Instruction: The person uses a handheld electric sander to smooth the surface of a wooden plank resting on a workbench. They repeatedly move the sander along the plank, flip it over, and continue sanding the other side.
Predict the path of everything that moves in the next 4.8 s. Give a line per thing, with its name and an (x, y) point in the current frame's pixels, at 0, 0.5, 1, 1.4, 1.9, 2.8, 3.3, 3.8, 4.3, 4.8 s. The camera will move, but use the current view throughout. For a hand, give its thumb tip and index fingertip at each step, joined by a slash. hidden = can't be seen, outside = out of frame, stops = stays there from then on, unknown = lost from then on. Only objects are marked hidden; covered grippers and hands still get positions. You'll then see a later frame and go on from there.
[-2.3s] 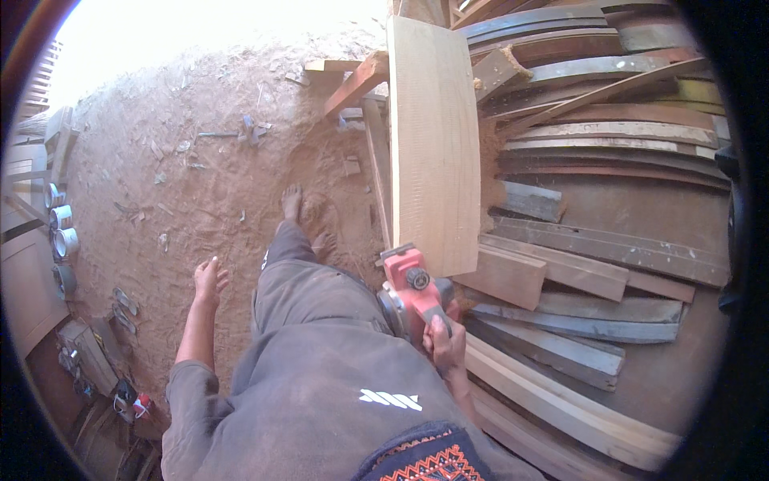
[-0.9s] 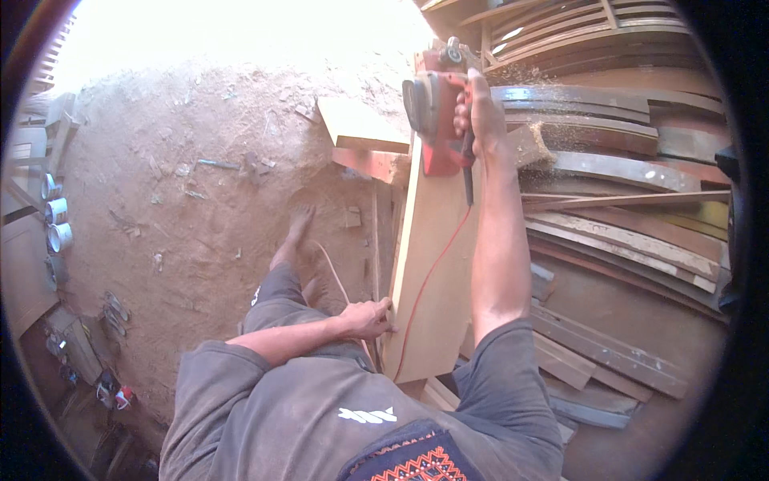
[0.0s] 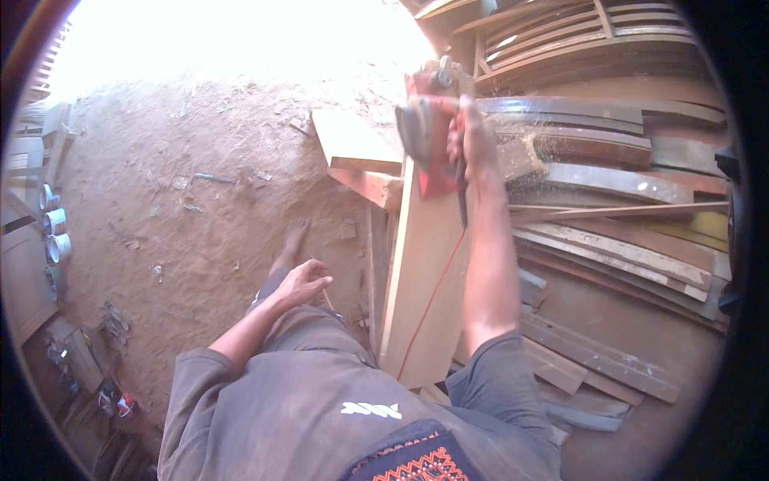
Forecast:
red handheld electric planer: (433, 126) (420, 334) (458, 147) (441, 341) (468, 176) (438, 206) (422, 280) (428, 153) (417, 328) (409, 420)
wide pale wooden plank: (430, 259) (430, 259) (430, 259) (430, 259) (430, 259) (430, 259) (430, 259) (430, 259) (430, 259) (424, 276)
left hand: (330, 279)/(324, 269) (322, 260)/(318, 254) (388, 248)/(381, 232) (392, 238)/(385, 208) (387, 240)/(381, 210) (288, 241)/(275, 225) (264, 255)/(252, 243) (260, 246)/(252, 237) (305, 278)/(300, 264) (387, 339)/(377, 326)
right hand: (467, 100)/(452, 126) (441, 356)/(428, 371) (494, 123)/(472, 138) (460, 358)/(445, 374) (500, 154)/(477, 165) (468, 204)/(445, 217) (447, 288)/(434, 311) (465, 130)/(443, 149) (446, 332)/(427, 345) (429, 423)/(412, 419)

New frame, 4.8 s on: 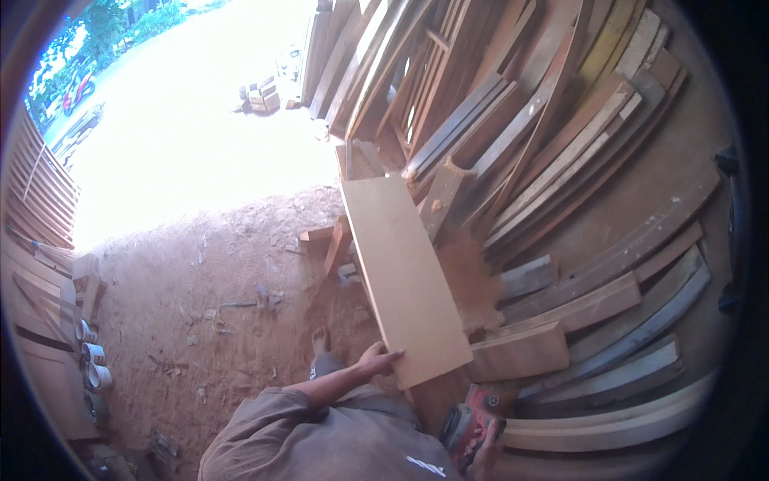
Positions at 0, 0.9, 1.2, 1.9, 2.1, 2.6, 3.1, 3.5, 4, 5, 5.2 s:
red handheld electric planer: (472, 427) (472, 408) (463, 405) (454, 402) (452, 404) (450, 406) (457, 424) (434, 398) (405, 330) (426, 408) (435, 425)
wide pale wooden plank: (404, 279) (442, 237) (446, 231) (446, 229) (444, 228) (462, 238) (417, 296) (401, 288) stops
left hand: (403, 349)/(397, 351) (445, 295)/(468, 265) (464, 286)/(476, 250) (489, 278)/(492, 244) (492, 276)/(498, 242) (477, 280)/(483, 255) (408, 351)/(411, 362) (332, 371)/(327, 377) (289, 363)/(290, 365) (273, 382)/(274, 383) (293, 367)/(295, 367)
right hand: (495, 418)/(478, 426) (504, 401)/(489, 403) (484, 400)/(471, 408) (476, 398)/(464, 408) (475, 399)/(463, 409) (469, 403)/(458, 411) (481, 430)/(465, 436) (453, 404)/(448, 421) (423, 316)/(424, 337) (443, 412)/(441, 428) (454, 434)/(448, 447)

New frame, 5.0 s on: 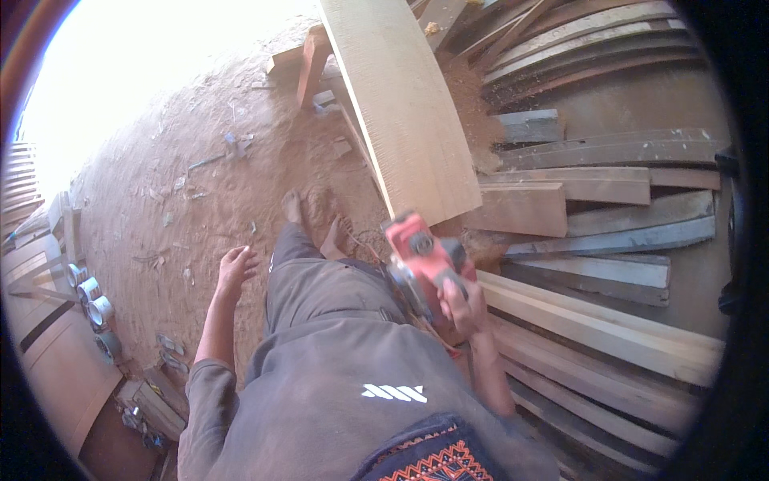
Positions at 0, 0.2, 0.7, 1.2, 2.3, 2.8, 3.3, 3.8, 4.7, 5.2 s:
red handheld electric planer: (427, 267) (436, 289) (386, 153) (422, 251) (451, 287) (451, 280) (451, 282) (446, 270) outside (445, 201)
wide pale wooden plank: (402, 102) (402, 102) (402, 102) (402, 102) (479, 53) (485, 28) (418, 106) (384, 103) stops
left hand: (248, 244)/(250, 245) (268, 221)/(270, 221) (245, 248)/(248, 246) (298, 216)/(303, 214) (482, 149)/(498, 118) (525, 94)/(519, 69) (392, 154)/(410, 164) (352, 152)/(348, 149) (360, 172)/(353, 154) (338, 47)/(316, 37)
right hand: (447, 275)/(443, 294) (459, 304)/(450, 318) (404, 120)/(394, 148) (448, 259)/(438, 277) (476, 286)/(459, 293) (475, 278)/(458, 288) (475, 286)/(458, 293) (464, 283)/(453, 298) outside (465, 212)/(452, 216)

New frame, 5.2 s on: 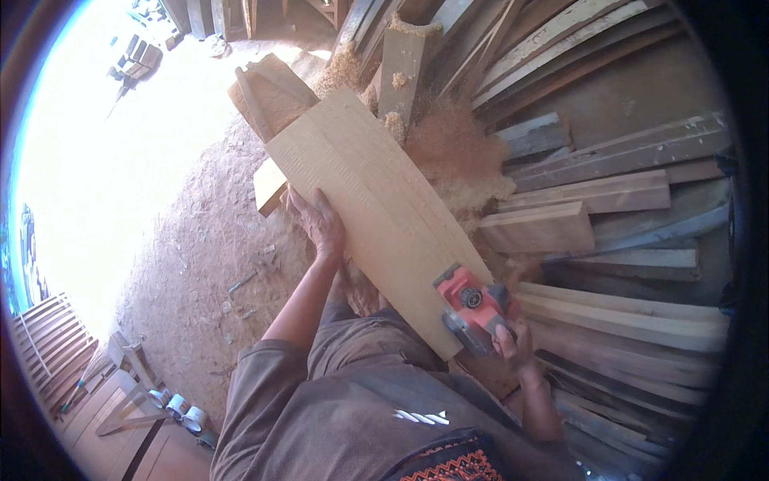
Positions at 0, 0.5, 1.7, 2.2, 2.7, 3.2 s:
red handheld electric planer: (475, 313) (342, 129) (299, 124) (430, 290) (501, 354) (499, 366)
wide pale wooden plank: (382, 219) (382, 219) (382, 219) (392, 200) (403, 243) (407, 228)
left hand: (318, 190)/(290, 183) (322, 197)/(294, 188) (253, 290)/(237, 285) (318, 151)/(291, 119) (306, 290)/(253, 260) (373, 319)/(372, 311)
right hand: (493, 325)/(483, 320) (347, 102)/(344, 120) (301, 88)/(301, 114) (454, 291)/(447, 305) (519, 359)/(505, 364) (518, 365)/(506, 369)

